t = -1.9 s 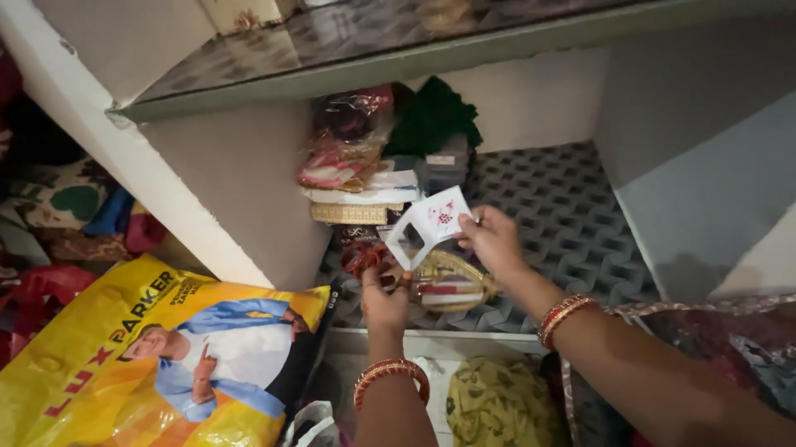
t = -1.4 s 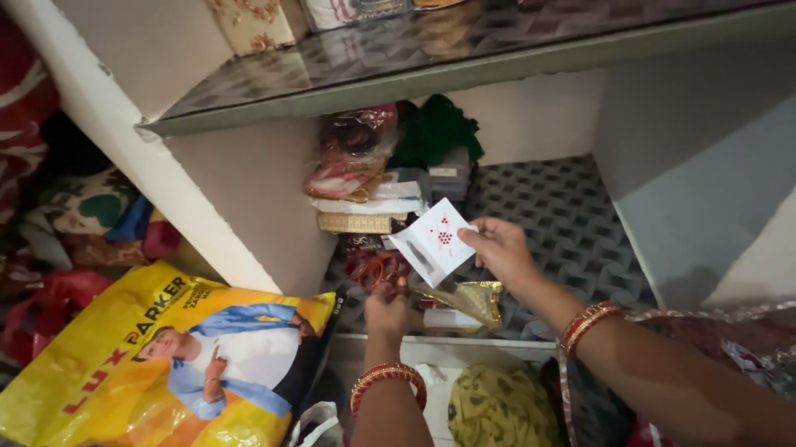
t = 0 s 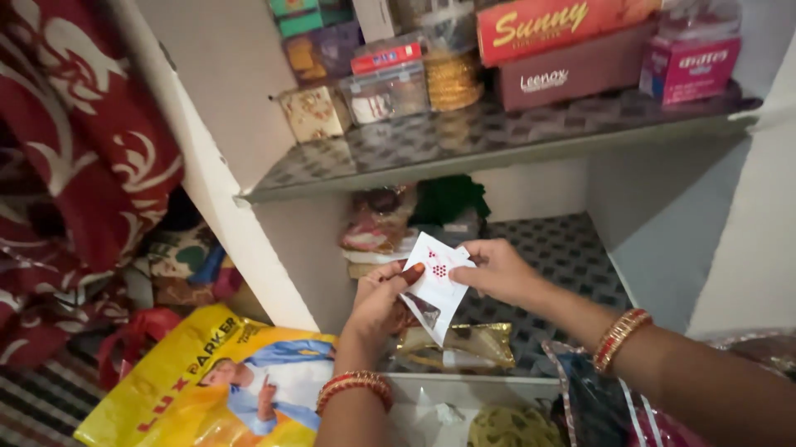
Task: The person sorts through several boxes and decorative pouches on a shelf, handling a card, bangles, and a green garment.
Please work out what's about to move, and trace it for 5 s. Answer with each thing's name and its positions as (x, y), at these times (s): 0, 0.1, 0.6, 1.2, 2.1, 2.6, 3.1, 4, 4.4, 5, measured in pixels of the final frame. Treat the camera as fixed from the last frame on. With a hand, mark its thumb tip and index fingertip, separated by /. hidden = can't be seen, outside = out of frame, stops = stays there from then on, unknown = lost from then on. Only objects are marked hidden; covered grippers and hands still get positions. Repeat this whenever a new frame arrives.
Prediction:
white bindi card with red dots: (434, 283) (428, 274) (408, 240) (417, 198) (537, 115) (575, 105) (551, 114) (583, 102) (598, 97) (598, 97)
left hand: (420, 267)/(424, 264) (410, 260)/(413, 256) (386, 228)/(384, 226) (373, 182)/(387, 164) (516, 147)/(508, 142) (514, 142)/(506, 148) (520, 141)/(514, 145) (523, 161)/(517, 132) (432, 271)/(429, 243) (400, 342)/(384, 318)
right hand: (452, 274)/(448, 270) (447, 267)/(439, 259) (435, 239)/(435, 238) (462, 215)/(454, 170) (565, 127)/(556, 107) (521, 122)/(539, 98) (565, 120)/(559, 116) (577, 70)/(579, 59) (425, 230)/(420, 222) (418, 327)/(403, 305)

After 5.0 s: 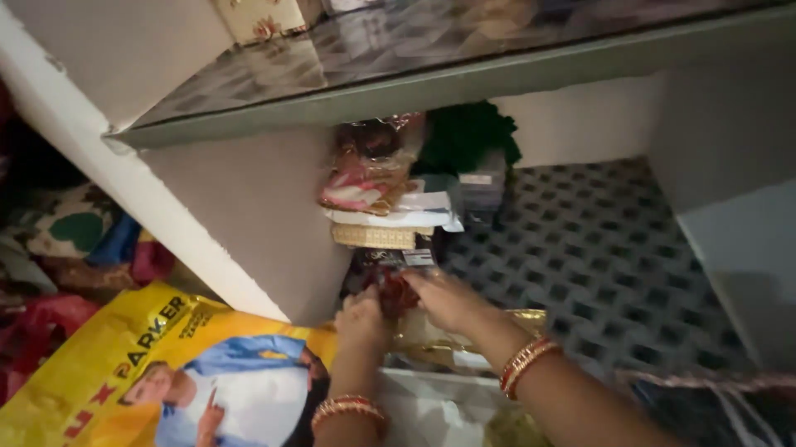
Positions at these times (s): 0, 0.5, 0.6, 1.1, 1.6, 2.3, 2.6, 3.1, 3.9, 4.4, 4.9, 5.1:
bunch of red bangles: (396, 293) (416, 285) (419, 286) (429, 287) (465, 274) (493, 290) (532, 263) (489, 328) (494, 314) (489, 352) (490, 346) (491, 340)
small clear pouch with gold trim: (463, 340) (463, 340) (463, 340) (463, 340) (463, 340) (489, 338) (485, 323) (475, 325) (476, 338) (482, 345) stops
left hand: (397, 317)/(378, 287) (408, 307)/(392, 282) (403, 313)/(391, 283) (419, 305)/(402, 276) (458, 290)/(435, 235) (456, 352)/(440, 317) (457, 311)/(458, 298) (450, 310)/(449, 298) (453, 320)/(448, 308) (483, 350)/(458, 334) (451, 326)/(454, 324) (452, 325)/(456, 318)
right hand: (421, 303)/(402, 274) (446, 300)/(424, 285) (447, 306)/(442, 298) (431, 283)/(437, 286) (456, 276)/(459, 270) (478, 273)/(479, 274) (528, 234)/(528, 239) (481, 297)/(484, 300) (488, 277)/(486, 281) (488, 312)/(505, 296) (500, 296)/(501, 294) (500, 304)/(498, 299)

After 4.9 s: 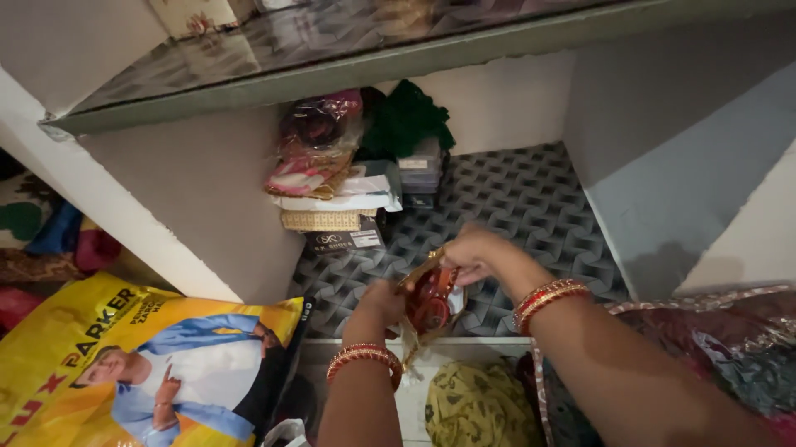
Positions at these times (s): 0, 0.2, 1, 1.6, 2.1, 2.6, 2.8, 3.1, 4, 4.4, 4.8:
bunch of red bangles: (432, 303) (431, 298) (430, 300) (428, 308) (437, 299) (440, 311) (441, 308) (445, 306) (443, 304) (439, 295) (414, 314)
small clear pouch with gold trim: (430, 305) (430, 305) (432, 299) (429, 289) (434, 296) (439, 304) (440, 303) (438, 302) (435, 301) (435, 300) (404, 292)
left hand: (402, 295)/(405, 294) (402, 293)/(406, 288) (406, 286)/(406, 285) (423, 297)/(431, 286) (422, 298)/(426, 297) (431, 302)/(440, 287) (444, 292)/(446, 298) (423, 295)/(433, 296) (434, 294)/(431, 293) (424, 291)/(428, 288) (426, 298)/(406, 260)
right hand: (442, 264)/(443, 262) (442, 270)/(441, 267) (446, 283)/(451, 268) (436, 286)/(439, 279) (442, 282)/(446, 278) (437, 277)/(450, 285) (434, 265)/(450, 272) (446, 268)/(456, 262) (434, 271)/(436, 269) (448, 265)/(466, 267) (425, 249)/(415, 284)

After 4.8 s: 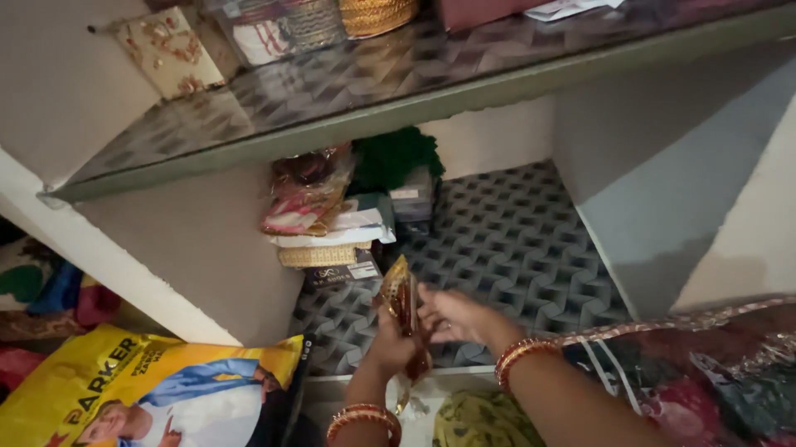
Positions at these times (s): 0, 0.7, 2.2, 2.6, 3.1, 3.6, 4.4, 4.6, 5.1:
bunch of red bangles: (414, 348) (400, 358) hidden hidden hidden hidden hidden (433, 290) (433, 291)
small clear pouch with gold trim: (403, 325) (407, 327) (456, 238) (448, 240) (473, 247) (456, 253) (453, 282) (465, 285) (483, 290)
left hand: (425, 331)/(403, 292) (399, 323)/(412, 308) (408, 229)/(395, 185) (442, 208)/(426, 205) (452, 214)/(439, 214) (423, 236)/(408, 234) (441, 273)/(421, 263) (395, 240)/(392, 237) (328, 225)/(314, 228)
right hand: (421, 282)/(413, 316) (437, 286)/(451, 239) (459, 176)/(450, 180) (459, 186)/(450, 187) (465, 202)/(460, 203) (468, 208)/(468, 206) (498, 255)/(493, 254) (522, 256)/(520, 257) (445, 256)/(448, 241)

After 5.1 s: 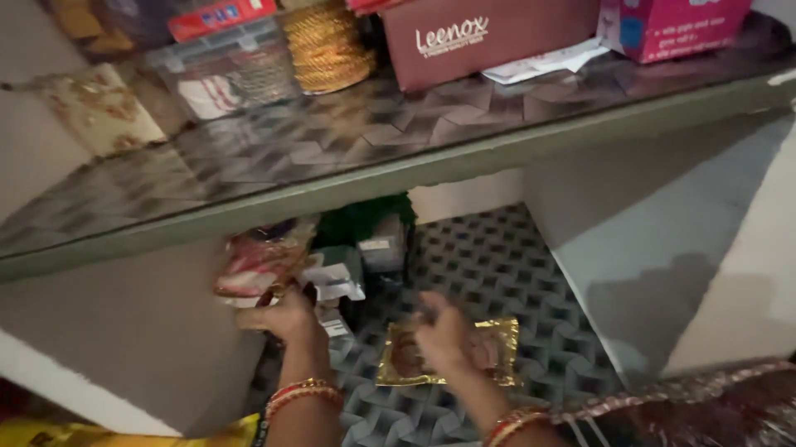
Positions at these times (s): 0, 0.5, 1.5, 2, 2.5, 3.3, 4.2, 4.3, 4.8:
large gold zip pouch: (261, 273) (265, 265) (249, 371) outside outside outside outside outside outside
flat pink packet: (249, 276) (313, 280) (429, 288) stops
left hand: (292, 279)/(277, 281) (262, 277)/(264, 274) (240, 423)/(237, 392) outside/(245, 421) outside/(307, 421) outside outside outside (322, 428)/(317, 419)
right hand: (419, 312)/(422, 294) (386, 321)/(382, 315) (366, 293)/(339, 322) (306, 350)/(303, 338) (418, 386)/(420, 364) (425, 390)/(408, 376) (393, 429)/(398, 418) (407, 424)/(415, 415) (395, 410)/(398, 398)

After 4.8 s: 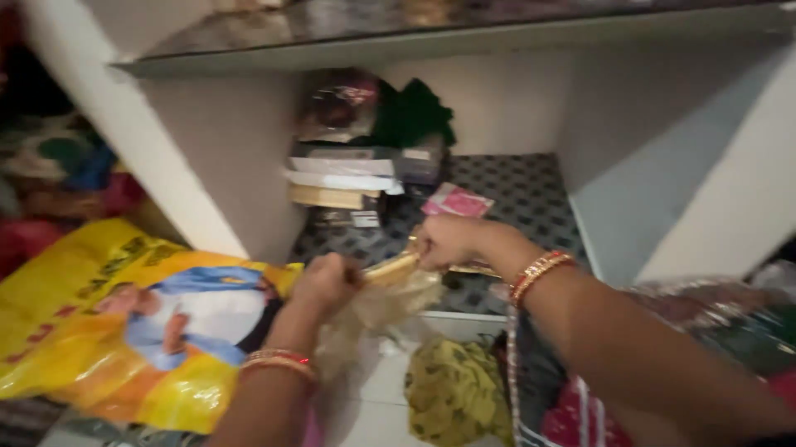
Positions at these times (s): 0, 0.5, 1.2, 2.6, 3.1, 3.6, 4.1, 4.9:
bunch of red bangles: (429, 247) (429, 247) (429, 247) (429, 247) (411, 276) (406, 281) (401, 280) (389, 249)
small clear pouch with gold trim: (460, 258) (460, 258) (460, 258) (456, 253) (450, 278) (442, 288) (445, 289) (425, 275)
large gold zip pouch: (379, 304) (383, 318) (368, 281) (467, 377) stops
left hand: (358, 281)/(354, 276) (370, 276)/(370, 248) (323, 266)/(333, 253) (408, 311)/(402, 298) (395, 298)/(390, 254) (385, 296)/(392, 275) (379, 288)/(388, 276) (374, 284)/(368, 261)
right hand: (423, 270)/(426, 265) (390, 283)/(379, 261) (386, 280)/(358, 264) (455, 253)/(459, 215) (437, 280)/(434, 264) (403, 275)/(398, 262) (410, 292)/(404, 269) (400, 240)/(394, 226)

